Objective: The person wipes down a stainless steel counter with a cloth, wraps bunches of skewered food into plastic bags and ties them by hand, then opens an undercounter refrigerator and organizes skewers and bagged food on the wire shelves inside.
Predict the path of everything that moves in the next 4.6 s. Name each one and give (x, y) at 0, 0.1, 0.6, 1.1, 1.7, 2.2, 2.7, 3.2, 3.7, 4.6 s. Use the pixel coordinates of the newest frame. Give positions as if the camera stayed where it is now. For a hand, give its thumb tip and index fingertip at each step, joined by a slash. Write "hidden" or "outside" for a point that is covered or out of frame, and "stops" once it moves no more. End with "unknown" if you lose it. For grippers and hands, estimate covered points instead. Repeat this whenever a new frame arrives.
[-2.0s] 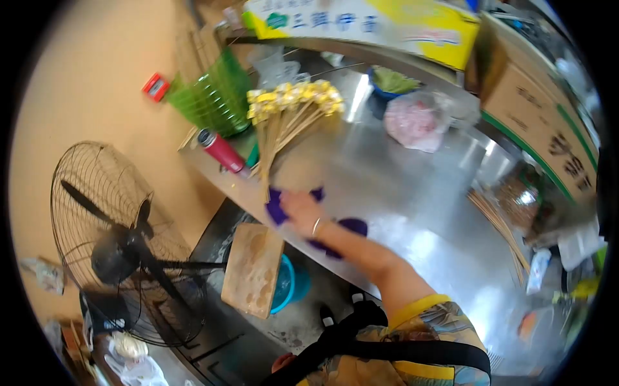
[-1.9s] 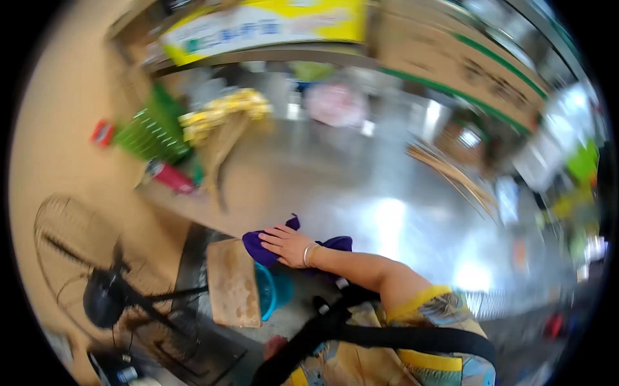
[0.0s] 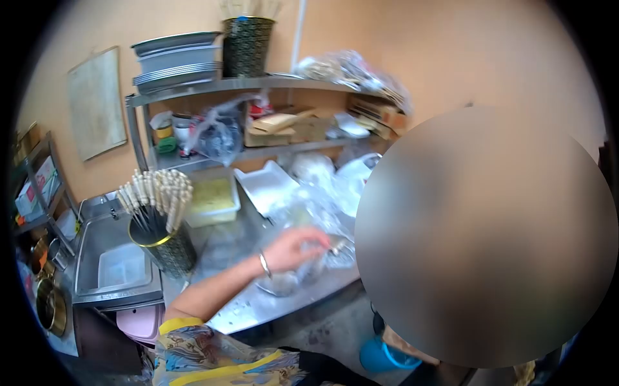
red tissue pack: (260, 106) (260, 106) (260, 106) (265, 106) (329, 172) (382, 306) (441, 358) (443, 342) (440, 295) (274, 102)
white tissue: hidden hidden hidden hidden (338, 147) (418, 306) outside (494, 348) (449, 322) (421, 247)

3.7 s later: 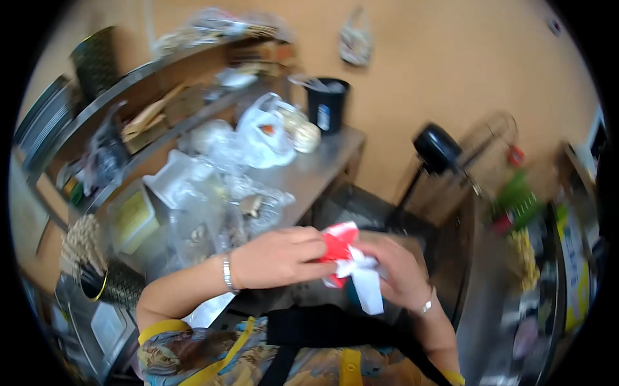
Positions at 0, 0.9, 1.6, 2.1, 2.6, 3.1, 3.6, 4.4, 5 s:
red tissue pack: (339, 251) (131, 102) (143, 112) (143, 112) (143, 112) (143, 112) (143, 112) hidden hidden
white tissue: (368, 285) (319, 183) (332, 189) hidden hidden hidden hidden hidden outside
left hand: (312, 269)/(330, 266) (124, 111)/(124, 110) (313, 192)/(335, 163) outside outside/(428, 376) (394, 309)/(390, 310) (404, 329)/(403, 318) (432, 339)/(417, 334) (439, 341)/(439, 333)
right hand: (367, 273)/(363, 252) (324, 164)/(322, 165) (329, 169)/(332, 162) unknown

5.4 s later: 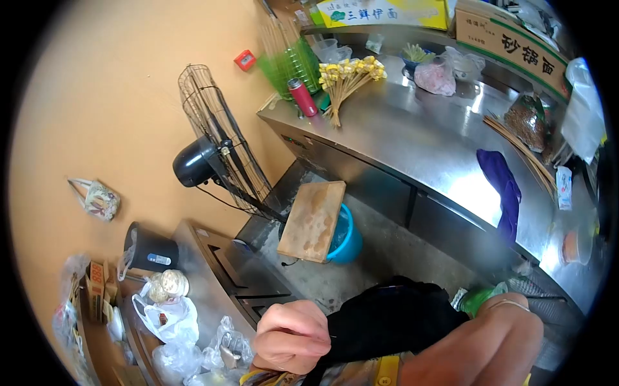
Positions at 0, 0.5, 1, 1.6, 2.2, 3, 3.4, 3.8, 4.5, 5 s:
purple cloth: (503, 188) (503, 188) (503, 188) (503, 188) (502, 185) (437, 168) (507, 164) (511, 159) stops
white tissue: (439, 352) (380, 348) (501, 313) hidden hidden hidden hidden hidden hidden hidden
left hand: (335, 342)/(322, 345) (345, 348)/(337, 340) (522, 284)/(520, 282) unknown
right hand: outside (414, 352)/(423, 345) (498, 316)/(501, 313) (466, 326)/(463, 322) (499, 190)/(506, 172) (444, 166)/(440, 155) (507, 166)/(507, 154) (439, 170)/(435, 160) (330, 328)/(328, 328) outside

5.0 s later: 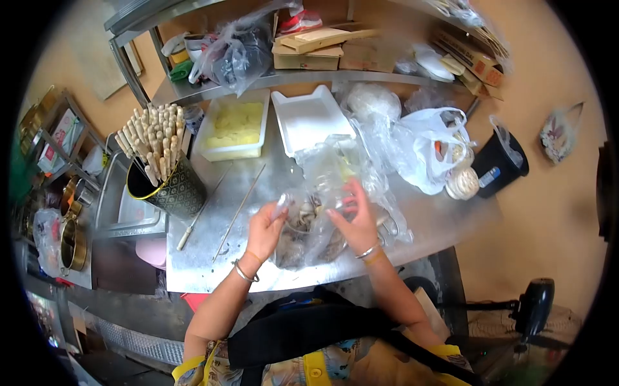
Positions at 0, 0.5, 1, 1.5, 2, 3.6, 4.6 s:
clear bag of mushrooms: (311, 224) (300, 227) (299, 220) stops
red folding stool: (195, 301) (195, 301) (195, 301) (195, 301) (218, 305) hidden hidden
left hand: (287, 215)/(284, 203) (243, 271)/(228, 243) (161, 310)/(159, 305) (229, 306)/(243, 306) (233, 292)/(240, 292) unknown
right hand: (334, 212)/(346, 190) (326, 239)/(327, 229) (278, 374)/(282, 373) (251, 355)/(251, 354) (214, 306)/(220, 312) unknown

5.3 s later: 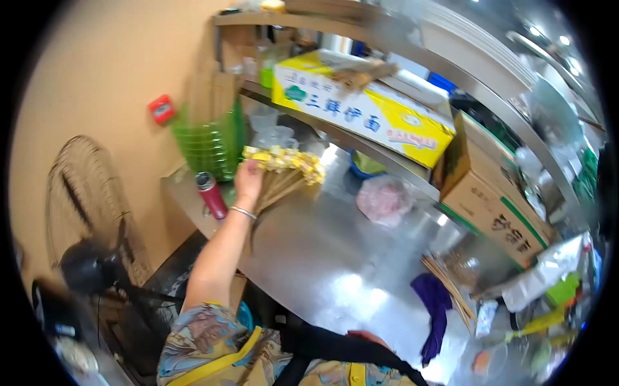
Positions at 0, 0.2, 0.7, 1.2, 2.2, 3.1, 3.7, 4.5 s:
clear plastic bag: hidden hidden hidden hidden hidden (183, 372) (354, 269) (382, 257)
crumpled clear plastic bag: hidden hidden hidden hidden hidden (227, 385) (404, 311) (414, 318)
left hand: (260, 169)/(257, 164) (262, 197)/(247, 181) (254, 230)/(251, 218) outside unknown
right hand: (353, 342)/(347, 331) (349, 333)/(346, 323) (331, 330)/(327, 323) (263, 359)/(257, 355) outside outside/(240, 381) (411, 333)/(429, 315) (361, 317)/(362, 306)

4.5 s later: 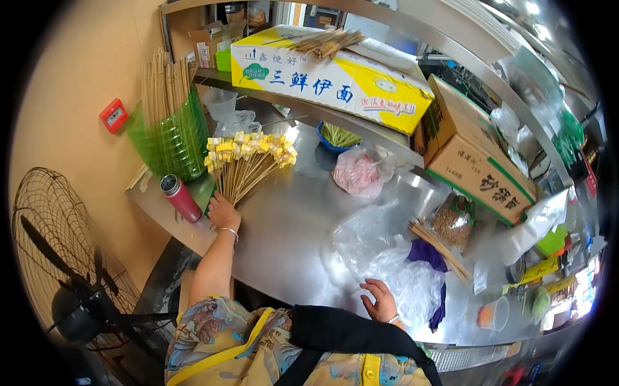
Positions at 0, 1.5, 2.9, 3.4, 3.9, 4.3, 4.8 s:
clear plastic bag: (366, 234) (366, 234) (362, 238) (319, 270) (343, 239) (316, 236) (300, 238)
bunch of corn skewers: (244, 164) (305, 207) (435, 262) (390, 236) (387, 233) (424, 232) (382, 238)
left hand: (234, 209)/(217, 196) (300, 283)/(289, 266) (364, 245)/(357, 241) (324, 287)/(333, 262) (347, 250)/(350, 236) (325, 285)/(317, 268) (328, 271)/(329, 255)
right hand: (364, 298)/(363, 286) (315, 283)/(320, 250) (426, 307)/(434, 294) (386, 286)/(386, 272) (384, 274)/(382, 263) (418, 279)/(421, 263) (381, 281)/(378, 270)

